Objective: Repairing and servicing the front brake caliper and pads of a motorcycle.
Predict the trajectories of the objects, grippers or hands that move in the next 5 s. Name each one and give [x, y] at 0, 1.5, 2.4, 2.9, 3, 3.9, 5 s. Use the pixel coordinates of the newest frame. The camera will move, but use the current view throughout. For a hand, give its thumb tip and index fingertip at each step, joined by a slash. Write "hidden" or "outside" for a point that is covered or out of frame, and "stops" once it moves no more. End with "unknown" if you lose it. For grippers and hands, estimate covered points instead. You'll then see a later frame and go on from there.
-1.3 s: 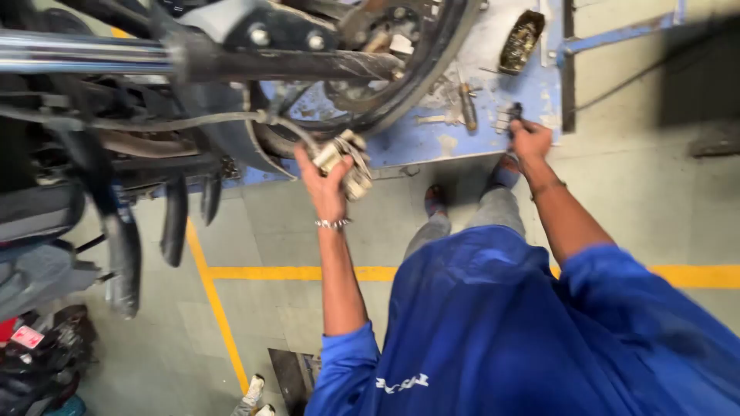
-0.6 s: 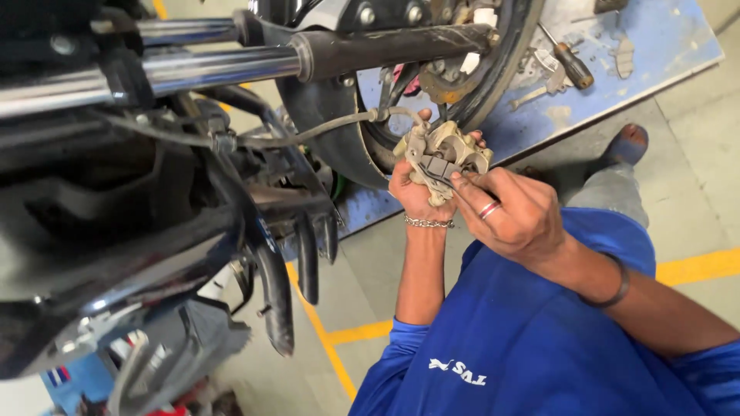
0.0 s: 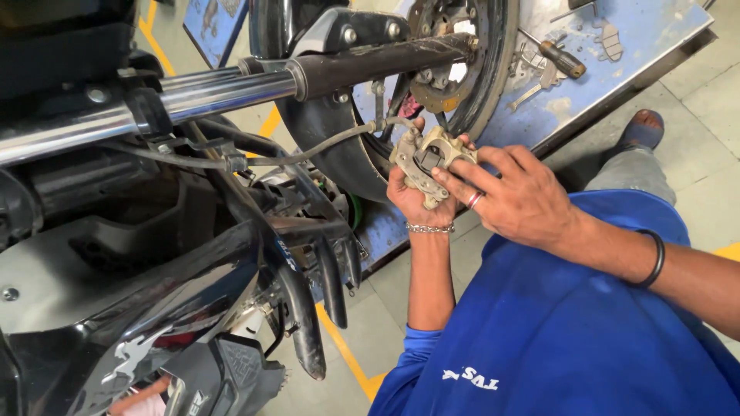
beige metal brake caliper: [431, 163] [434, 133] [446, 128] [443, 142] [442, 144] [432, 136] [430, 123]
grey brake pad: [429, 169] [440, 119] [451, 127] [447, 140] [448, 141] hidden hidden
grey brake pad: [609, 42] [609, 42] [627, 32] [472, 80] [431, 97] [448, 126] [457, 105]
left hand: [398, 162]/[421, 118] [468, 146]/[415, 130] [476, 142]/[423, 115] [471, 165]/[416, 124] [471, 166]/[419, 128] [467, 153]/[419, 121] [463, 144]/[424, 113]
right hand: [477, 194]/[438, 172] [492, 140]/[466, 115] [610, 43]/[635, 27] [491, 59]/[478, 48] [436, 93]/[424, 80] [459, 147]/[438, 124] [470, 136]/[479, 120]

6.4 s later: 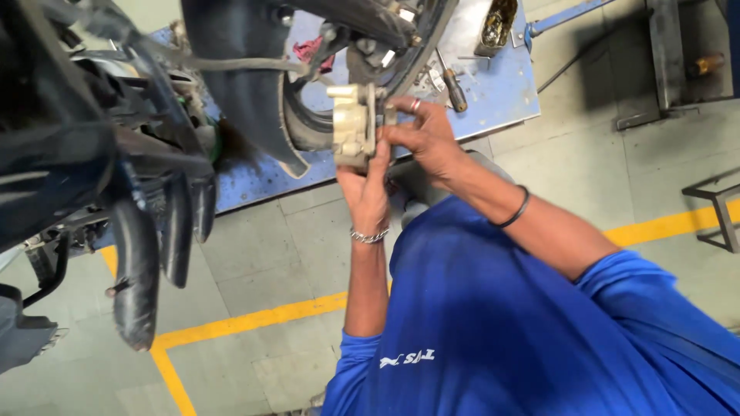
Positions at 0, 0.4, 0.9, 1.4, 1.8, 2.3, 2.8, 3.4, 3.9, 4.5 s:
beige metal brake caliper: [361, 125] [376, 136] [355, 138] [357, 143] [355, 149] [350, 151] [333, 162] [323, 162] [324, 168] [319, 171]
short steel pad retaining pin: hidden hidden hidden [468, 61] [363, 151] hidden hidden [328, 127] hidden hidden
left hand: [386, 147]/[373, 133] [405, 156]/[377, 129] [366, 173]/[333, 119] [353, 168]/[330, 134] [346, 176]/[331, 139] [349, 181]/[318, 132] [338, 186]/[312, 148] [331, 190]/[303, 148] [335, 194]/[306, 151] [328, 195]/[300, 149]
right hand: [385, 134]/[385, 108] [432, 99]/[424, 93] [457, 81]/[454, 79] [490, 72]/[482, 67] [394, 159]/[370, 143] [355, 165]/[340, 155] [335, 137]/[362, 126] [334, 115]/[328, 108] [326, 114]/[362, 121] [321, 143]/[323, 129]

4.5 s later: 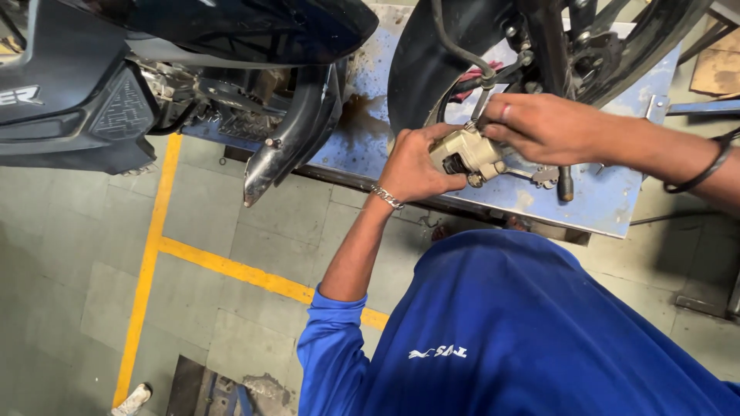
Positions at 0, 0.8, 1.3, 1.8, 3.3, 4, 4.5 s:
beige metal brake caliper: [468, 155] [479, 151] [458, 131] [444, 144] [519, 156] [510, 155] [510, 157]
short steel pad retaining pin: [599, 155] [599, 155] hidden hidden hidden hidden [529, 142]
left hand: [464, 178]/[463, 130] [465, 171]/[471, 120] [449, 152]/[440, 104] [436, 154]/[410, 122] [521, 123]/[523, 157] [500, 119]/[522, 140] [502, 119]/[521, 134]
right hand: [487, 134]/[491, 125] [501, 127]/[490, 113] [486, 117]/[456, 118] [471, 124]/[450, 120] [588, 147]/[588, 136] [607, 143]/[609, 141] [552, 142]/[559, 132]

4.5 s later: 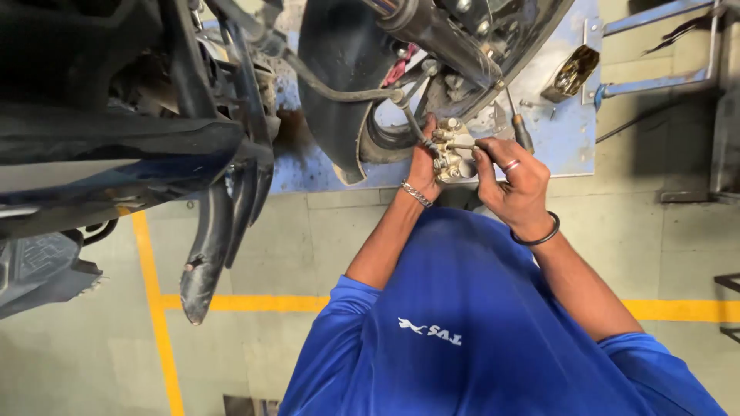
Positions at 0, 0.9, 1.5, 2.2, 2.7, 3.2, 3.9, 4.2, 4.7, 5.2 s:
beige metal brake caliper: [452, 151] [441, 142] [449, 134] [444, 143] [411, 162] [423, 151] [437, 140] [440, 137] stops
L-shaped Allen key: [536, 105] [536, 105] [536, 105] [536, 105] [536, 105] [547, 109] [461, 146] [462, 145] [461, 136] [463, 135]
left hand: [432, 116]/[456, 125] [423, 113]/[443, 123] [421, 111]/[448, 123] [424, 109]/[443, 119] [388, 142]/[394, 133] [401, 122]/[415, 133] [418, 109]/[431, 128] [422, 110]/[436, 109] [419, 104]/[429, 131] [425, 105]/[437, 112]
right hand: [478, 153]/[481, 145] [442, 136]/[465, 149] [453, 144]/[468, 121] [455, 139]/[456, 127] [562, 126]/[556, 115] [553, 114]/[561, 116] [488, 150]/[486, 144] [489, 149]/[485, 143] [483, 136]/[481, 133] [478, 130]/[481, 130]

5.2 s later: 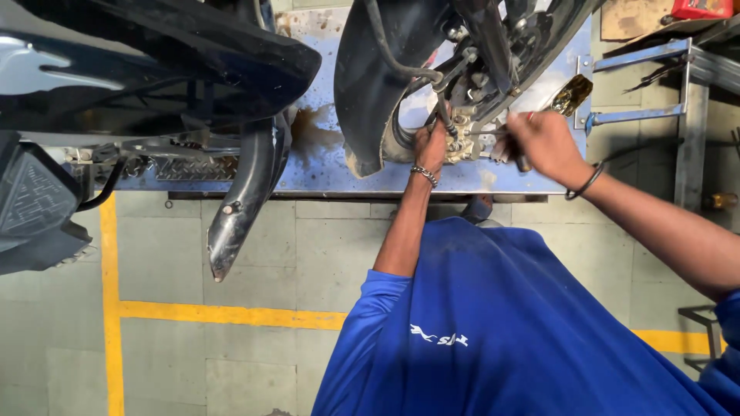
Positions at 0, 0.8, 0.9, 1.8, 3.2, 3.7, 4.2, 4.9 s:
beige metal brake caliper: [460, 135] [466, 128] [471, 127] [467, 124] [454, 94] [445, 90] [469, 102] [459, 129]
left hand: [447, 107]/[455, 117] [442, 108]/[451, 118] [453, 114]/[456, 127] [450, 99]/[455, 115] [441, 71]/[443, 69] [440, 55]/[427, 61] [462, 106]/[460, 96] [441, 106]/[446, 133]
right hand: [505, 126]/[505, 129] [514, 108]/[521, 122] [512, 131]/[531, 128] [512, 139]/[519, 119] [461, 86]/[477, 96] unknown

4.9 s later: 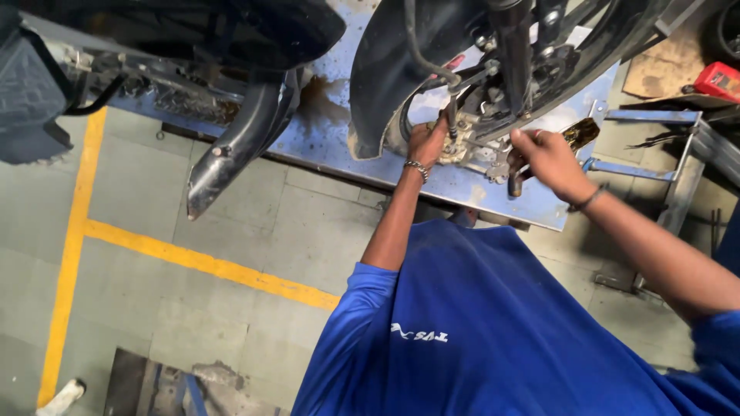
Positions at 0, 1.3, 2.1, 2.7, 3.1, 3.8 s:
beige metal brake caliper: [458, 139] [467, 124] [468, 131] [464, 136] [464, 135] [466, 141]
L-shaped Allen key: [493, 146] hidden [499, 140] [493, 145] [491, 140] [496, 169]
left hand: [446, 112]/[445, 139] [462, 94]/[452, 127] [459, 113]/[459, 130] [457, 108]/[456, 136] [458, 106]/[459, 121] [463, 109]/[468, 121]
right hand: [511, 136]/[510, 148] [520, 110]/[525, 106] [522, 127]/[519, 142] [515, 137]/[511, 149] [511, 131]/[497, 147] [517, 173]/[514, 171]

